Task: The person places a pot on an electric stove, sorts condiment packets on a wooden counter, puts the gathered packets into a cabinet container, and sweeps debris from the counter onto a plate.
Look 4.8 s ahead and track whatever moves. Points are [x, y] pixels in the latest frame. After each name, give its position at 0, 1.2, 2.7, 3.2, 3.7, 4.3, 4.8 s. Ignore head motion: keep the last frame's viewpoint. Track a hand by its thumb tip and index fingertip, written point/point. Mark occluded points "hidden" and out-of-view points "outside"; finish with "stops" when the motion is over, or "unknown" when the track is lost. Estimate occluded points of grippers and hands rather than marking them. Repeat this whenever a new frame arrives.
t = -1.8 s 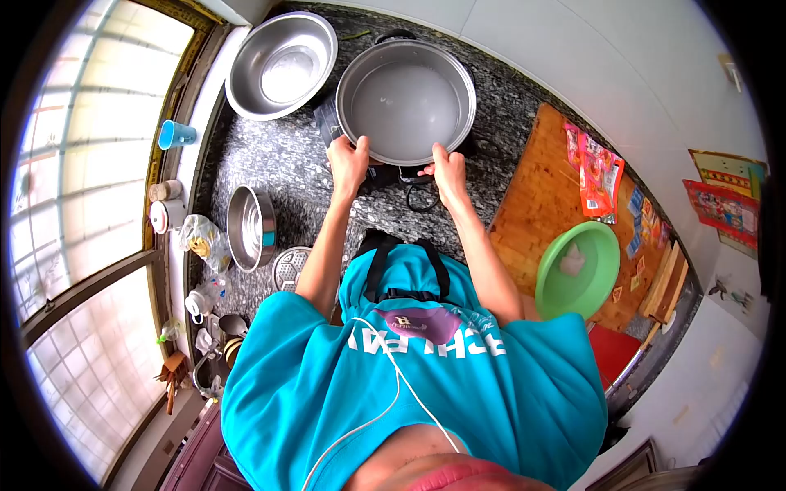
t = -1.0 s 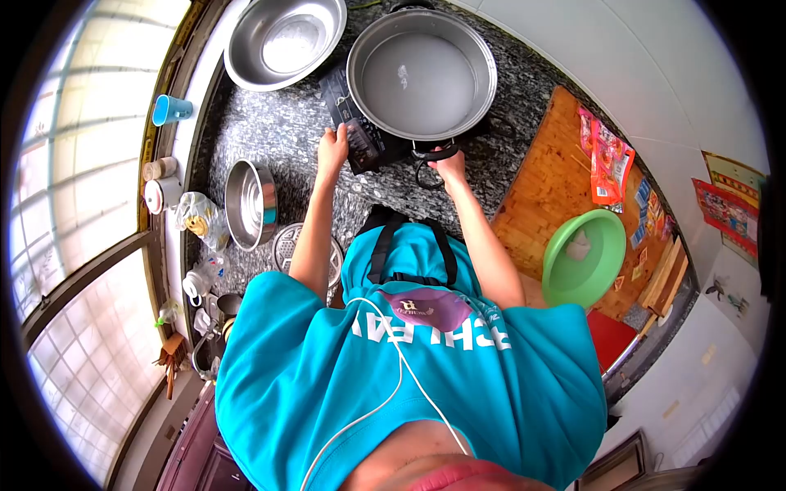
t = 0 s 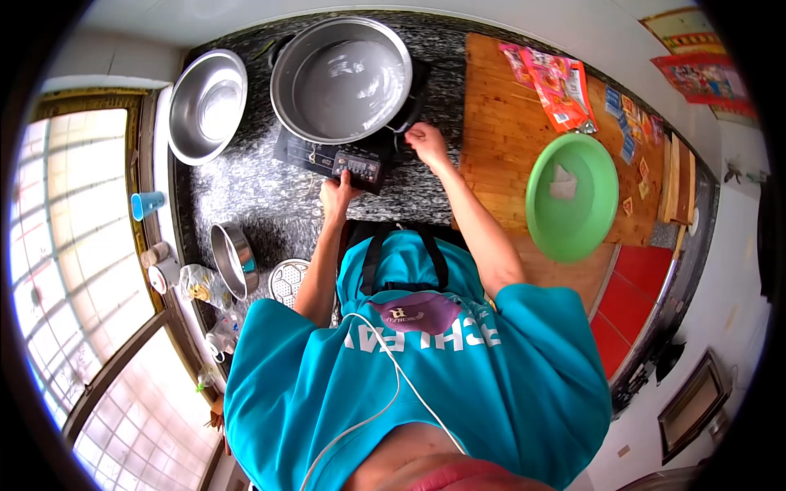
green plastic basin: [572, 196] [572, 196] [504, 165] [524, 164] stops
bunch of large orange food bags: [561, 92] [561, 92] [561, 92] [561, 92] [574, 109] [610, 170] [601, 198]
left hand: [347, 171]/[350, 184] [502, 212]/[497, 213] [450, 171]/[439, 169] [594, 185]/[598, 175] [599, 183]/[599, 179] [599, 169]/[594, 164] [595, 190]/[592, 183]
right hand: [406, 132]/[408, 126] [496, 233]/[492, 230] [547, 207]/[542, 210] [575, 142]/[568, 146] [583, 137]/[581, 128] [608, 203]/[608, 190] [625, 225]/[614, 212]

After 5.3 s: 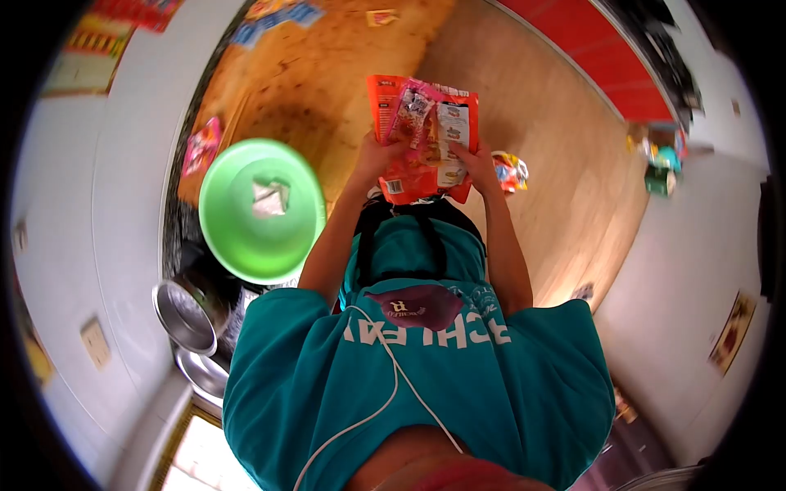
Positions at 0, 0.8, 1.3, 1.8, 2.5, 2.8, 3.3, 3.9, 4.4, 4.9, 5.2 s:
bunch of large orange food bags: [424, 140] [508, 202] [510, 195] [509, 187] [494, 179] [493, 176] [507, 186] stops
left hand: [407, 144]/[405, 130] [499, 195]/[497, 185] [502, 186]/[505, 174] [490, 186]/[492, 181] [483, 184]/[492, 178] [486, 187]/[490, 184] [507, 188]/[510, 182] [466, 198]/[466, 189] [364, 167]/[359, 154] [265, 146]/[258, 140] [233, 147]/[224, 144]
right hand: [453, 144]/[452, 132] [518, 225]/[525, 214] [513, 211]/[517, 209] [512, 195]/[521, 189] [492, 187]/[495, 175] [488, 183]/[490, 176] [507, 199]/[520, 189] [473, 195]/[472, 183] [361, 154]/[357, 149] [272, 136]/[273, 137] [245, 133]/[248, 133]

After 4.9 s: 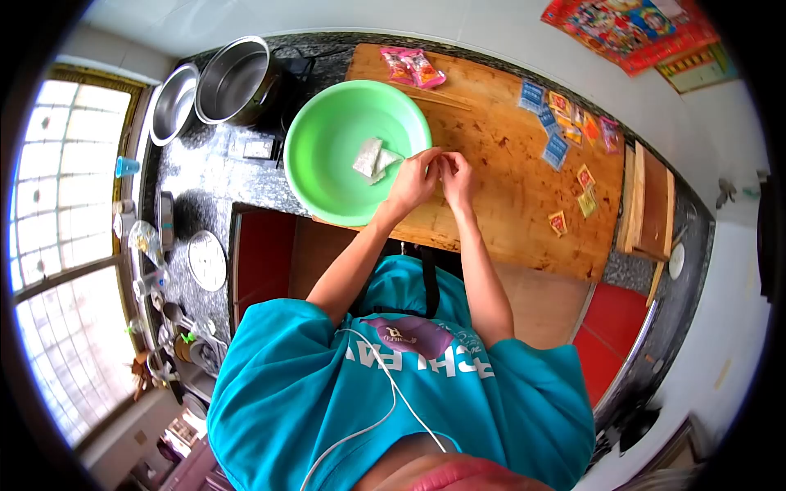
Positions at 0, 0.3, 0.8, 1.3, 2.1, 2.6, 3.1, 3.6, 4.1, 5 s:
bunch of large orange food bags: [428, 349] [428, 349] [428, 349] [428, 349] [428, 349] [428, 349] [428, 349] [428, 349] [428, 349] [425, 375]
pink snack wrapper: [398, 65] [398, 65] [394, 61] [405, 63] [492, 228] [446, 357] [424, 366] [433, 345] [440, 328] [440, 328]
pink snack wrapper: [424, 70] [424, 70] [417, 65] [431, 69] [497, 235] [444, 373] [421, 384] [431, 373] [440, 364] [440, 364]
left hand: [434, 161]/[439, 150] [429, 122]/[430, 110] [396, 64]/[385, 64] [409, 66]/[400, 70] [486, 233]/[485, 223] [441, 373]/[448, 366] [420, 380]/[423, 374] [412, 370]/[411, 363] [412, 333]/[417, 321] [422, 347]/[418, 345]
right hand: [443, 157]/[441, 157] [441, 124]/[441, 126] [425, 71]/[434, 62] [437, 71]/[444, 69] [483, 248]/[493, 248] [433, 381]/[437, 383] [414, 385]/[416, 389] [393, 378]/[391, 378] [403, 351]/[402, 360] [411, 375]/[405, 375]

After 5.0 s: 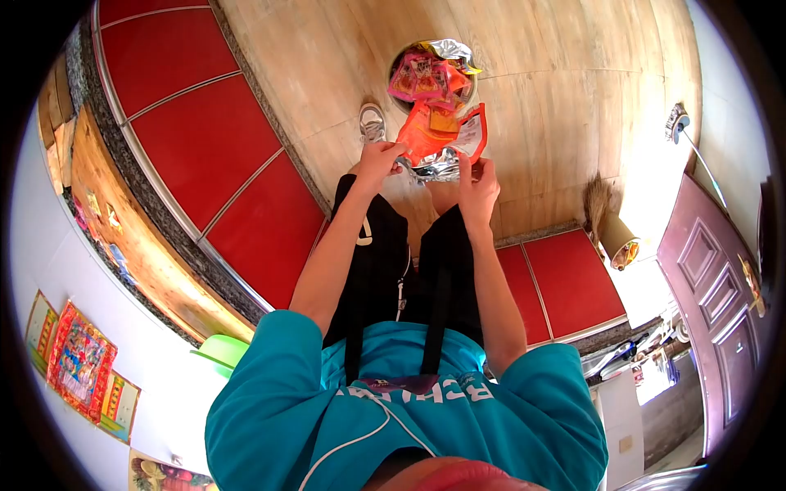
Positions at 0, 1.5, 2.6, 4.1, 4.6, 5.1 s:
bunch of large orange food bags: [440, 137] [433, 69] [435, 73] [456, 79] [436, 71] [436, 71]
left hand: [405, 146]/[406, 151] [418, 96]/[424, 78] [417, 105]/[422, 91] [418, 91]/[419, 81] [415, 92]/[419, 79] [378, 169]/[376, 146]
right hand: [463, 158]/[472, 163] [427, 98]/[432, 80] [435, 94]/[438, 78] [430, 93]/[430, 83] [434, 86]/[431, 77] [418, 123]/[417, 112]

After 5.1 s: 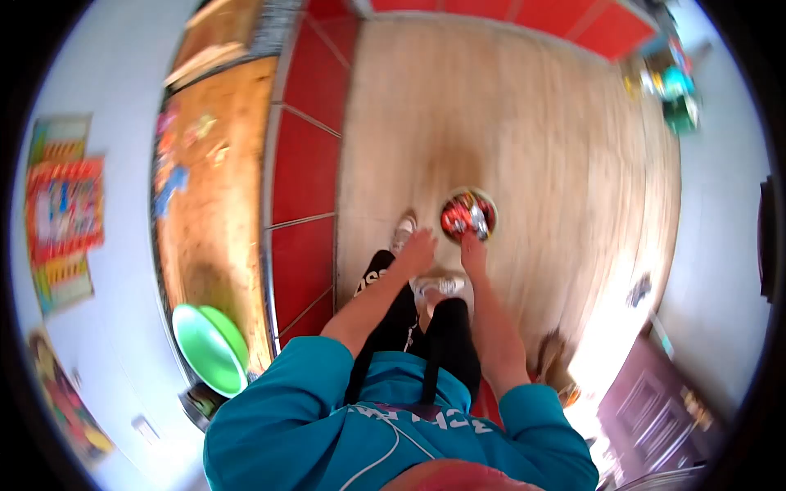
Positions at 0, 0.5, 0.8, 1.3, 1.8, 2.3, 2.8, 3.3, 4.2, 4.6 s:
red and yellow seasoning sachet: [219, 153] [219, 153] [219, 153] [219, 153] [218, 152] [196, 153] [193, 161] [190, 159] [173, 179] [169, 187]
red and yellow seasoning sachet: hidden [193, 136] [193, 136] [193, 136] [193, 136] [193, 136] [192, 139] [196, 155] [180, 178] [176, 186]
left hand: [429, 254]/[433, 241] [337, 207]/[338, 196] [261, 170]/[260, 160] [220, 163]/[228, 163] [220, 161]/[227, 161] [190, 165]/[195, 160] [186, 168]/[194, 173] [185, 169]/[191, 164] [170, 187]/[176, 185] [166, 194]/[173, 193]
right hand: [464, 237]/[464, 232] [368, 199]/[367, 196] [285, 160]/[288, 158] [218, 141]/[216, 139] [221, 149]/[222, 144] [197, 146]/[201, 144] [188, 132]/[180, 128] [189, 152]/[190, 145] [168, 170]/[171, 173] [159, 175]/[164, 174]

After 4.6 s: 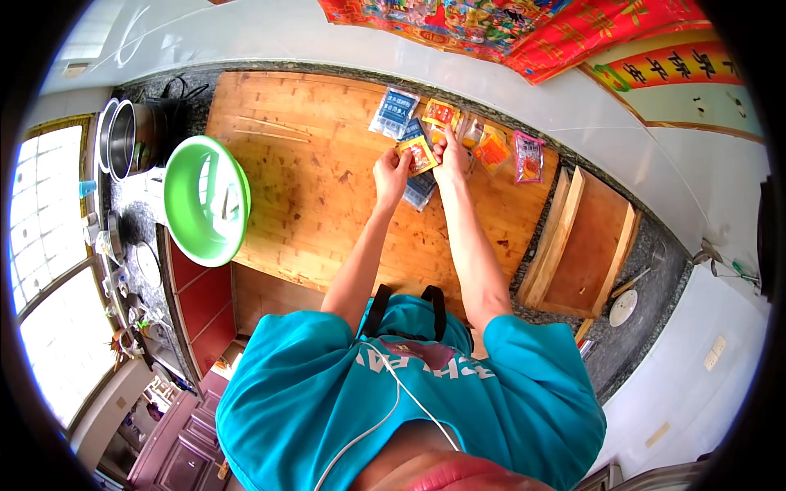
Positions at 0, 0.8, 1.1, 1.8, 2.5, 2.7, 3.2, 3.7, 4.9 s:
red and yellow seasoning sachet: [418, 156] [398, 228] [417, 253] [416, 259] [422, 265] stops
red and yellow seasoning sachet: [419, 153] [400, 221] [419, 244] [415, 251] [419, 256] stops
red and yellow seasoning sachet: [441, 115] [452, 222] [433, 247] [416, 251] stops
yellow sachet with dark print: [467, 247] [467, 247] [467, 247] [467, 246] [466, 243] [471, 243] [451, 257] [446, 240] [443, 235]
clear sachet with orange and white label: [449, 166] [444, 199] [444, 199] [444, 199] [450, 202] [448, 208] [444, 246] [444, 234] [442, 229]
clear sachet with yellow and white label: hidden [459, 157] [459, 157] [459, 157] [459, 157] [459, 157] [459, 157] [459, 157] [446, 232]
left hand: [407, 150]/[407, 159] [391, 220]/[390, 224] [404, 241]/[403, 249] [405, 248]/[396, 236] [439, 215]/[429, 213] [440, 219]/[435, 219] [434, 260]/[432, 255] [433, 239]/[431, 235] [426, 225]/[429, 224]
right hand: [450, 126]/[445, 138] [451, 235]/[457, 225] [427, 263]/[431, 247] [470, 253]/[486, 247] [472, 248]/[473, 249] [480, 248]/[478, 248] [453, 261]/[465, 259] [471, 245]/[471, 241] [459, 256]/[460, 260]

